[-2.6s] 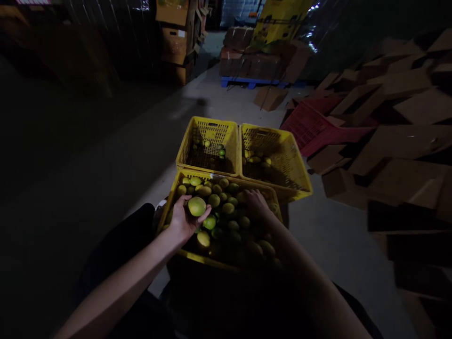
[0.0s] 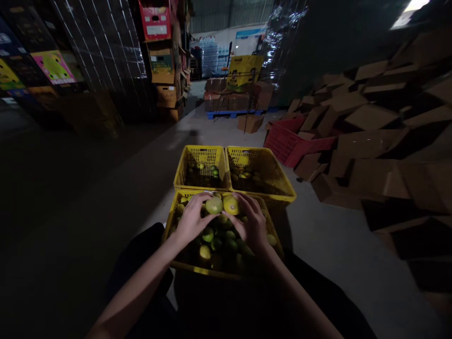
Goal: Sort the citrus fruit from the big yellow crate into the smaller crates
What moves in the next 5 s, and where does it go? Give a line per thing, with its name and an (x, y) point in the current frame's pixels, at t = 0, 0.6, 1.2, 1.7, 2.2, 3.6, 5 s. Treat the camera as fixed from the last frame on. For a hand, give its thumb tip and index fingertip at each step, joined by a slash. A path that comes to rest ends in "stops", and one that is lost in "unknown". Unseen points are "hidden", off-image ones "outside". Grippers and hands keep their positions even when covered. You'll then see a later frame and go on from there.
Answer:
yellow-green citrus fruit: (213, 204) (212, 204) (214, 207) (216, 206) (213, 200) (212, 198) (207, 197)
large yellow lemon: (231, 204) (232, 204) (231, 212) (232, 211) (234, 203) (229, 204) (222, 204)
left hand: (214, 213)/(205, 202) (219, 214)/(211, 199) (209, 194)/(217, 211) (216, 203)/(212, 206) (218, 211)/(214, 192) (206, 195)/(206, 197) (204, 195)/(206, 195)
right hand: (230, 210)/(232, 192) (225, 211)/(231, 196) (234, 196)/(224, 210) (236, 196)/(222, 209) (224, 211)/(238, 195) (233, 206)/(229, 200) (230, 207)/(229, 201)

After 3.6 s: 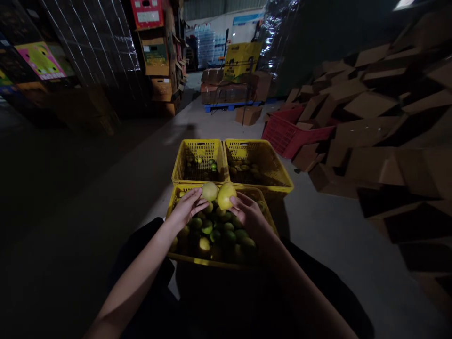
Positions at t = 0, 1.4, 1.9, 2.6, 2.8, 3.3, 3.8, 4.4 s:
yellow-green citrus fruit: (209, 191) (204, 191) (210, 194) (207, 197) (208, 198) (209, 201) (209, 208) (201, 177)
large yellow lemon: (226, 196) (219, 196) (224, 202) (225, 201) (228, 201) (225, 206) (242, 201) (249, 206)
left hand: (204, 189)/(204, 191) (202, 188)/(204, 189) (208, 193)/(207, 192) (216, 202)/(214, 192) (217, 208)/(215, 189) (208, 189)/(216, 201) (216, 205)/(214, 210) (199, 177)/(198, 182)
right hand: (230, 198)/(227, 192) (227, 199)/(226, 193) (223, 201)/(220, 198) (217, 209)/(218, 197) (217, 209)/(222, 193) (225, 193)/(220, 198) (242, 189)/(237, 193) (248, 192)/(244, 194)

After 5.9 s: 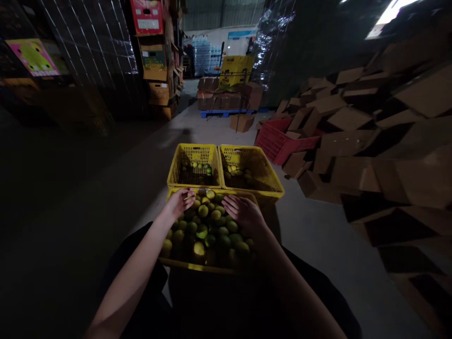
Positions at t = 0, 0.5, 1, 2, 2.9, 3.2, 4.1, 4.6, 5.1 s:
light green citrus fruit: hidden hidden hidden (178, 189) (181, 185) (200, 190) (212, 196) (208, 196) (213, 195)
oval greenish-yellow lemon: hidden hidden hidden hidden (208, 198) (232, 197) (233, 199) (223, 202) (232, 199)
left hand: (188, 192)/(191, 190) (193, 204)/(196, 206) (193, 236)/(195, 224) (172, 182)/(185, 190) (178, 181)/(185, 185) (206, 196)/(196, 187) (220, 206)/(209, 189) (204, 187)/(206, 194) (217, 202)/(213, 191)
right hand: (236, 199)/(230, 196) (243, 198)/(239, 193) (248, 201)/(245, 195) (205, 217)/(203, 205) (204, 204)/(206, 194) (228, 206)/(238, 192) (224, 209)/(236, 191) (215, 213)/(226, 196) (224, 206)/(234, 191)

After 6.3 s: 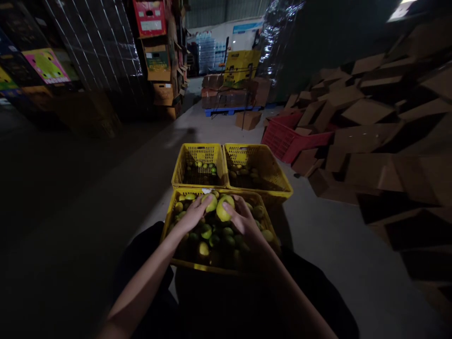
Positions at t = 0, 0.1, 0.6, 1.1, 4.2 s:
light green citrus fruit: (209, 202) (212, 199) (214, 195) (213, 192) hidden
oval greenish-yellow lemon: (225, 208) (230, 201) (233, 198) (229, 196) (240, 225)
left hand: (212, 195)/(213, 201) (218, 203)/(214, 194) (217, 204)/(211, 189) (211, 194)/(211, 189) (189, 203)/(189, 202)
right hand: (223, 203)/(227, 199) (222, 207)/(232, 195) (232, 203)/(237, 191) (227, 203)/(231, 193) (238, 208)/(230, 216)

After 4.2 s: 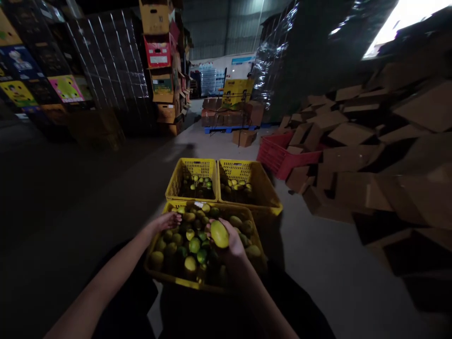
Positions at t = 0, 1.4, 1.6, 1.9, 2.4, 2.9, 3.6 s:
oval yellow lemon: hidden hidden hidden hidden (203, 224) (238, 224) (250, 232)
left hand: (179, 214)/(180, 213) (179, 223)/(182, 225) (178, 259)/(180, 248) (170, 258)/(179, 246) (190, 210)/(201, 217) (195, 240)/(195, 237) (186, 251)/(186, 242)
right hand: (219, 217)/(212, 226) (231, 219)/(225, 211) (234, 220)/(229, 211) (237, 220)/(233, 213) (216, 221)/(209, 220) (240, 217)/(234, 215) (253, 222)/(246, 220)

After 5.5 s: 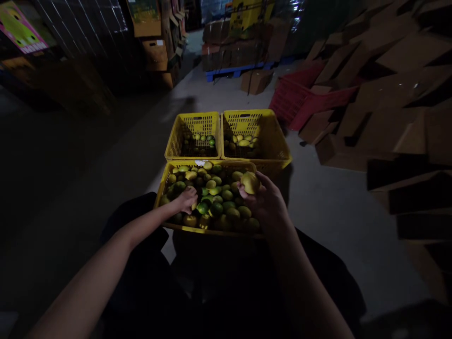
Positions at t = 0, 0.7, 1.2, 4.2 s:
oval yellow lemon: (250, 183) (213, 179) (208, 175) hidden
left hand: (202, 202)/(198, 196) (189, 171)/(197, 174) (187, 171)/(191, 172) unknown
right hand: (253, 172)/(253, 174) (215, 174)/(213, 176) (209, 175)/(209, 170) unknown

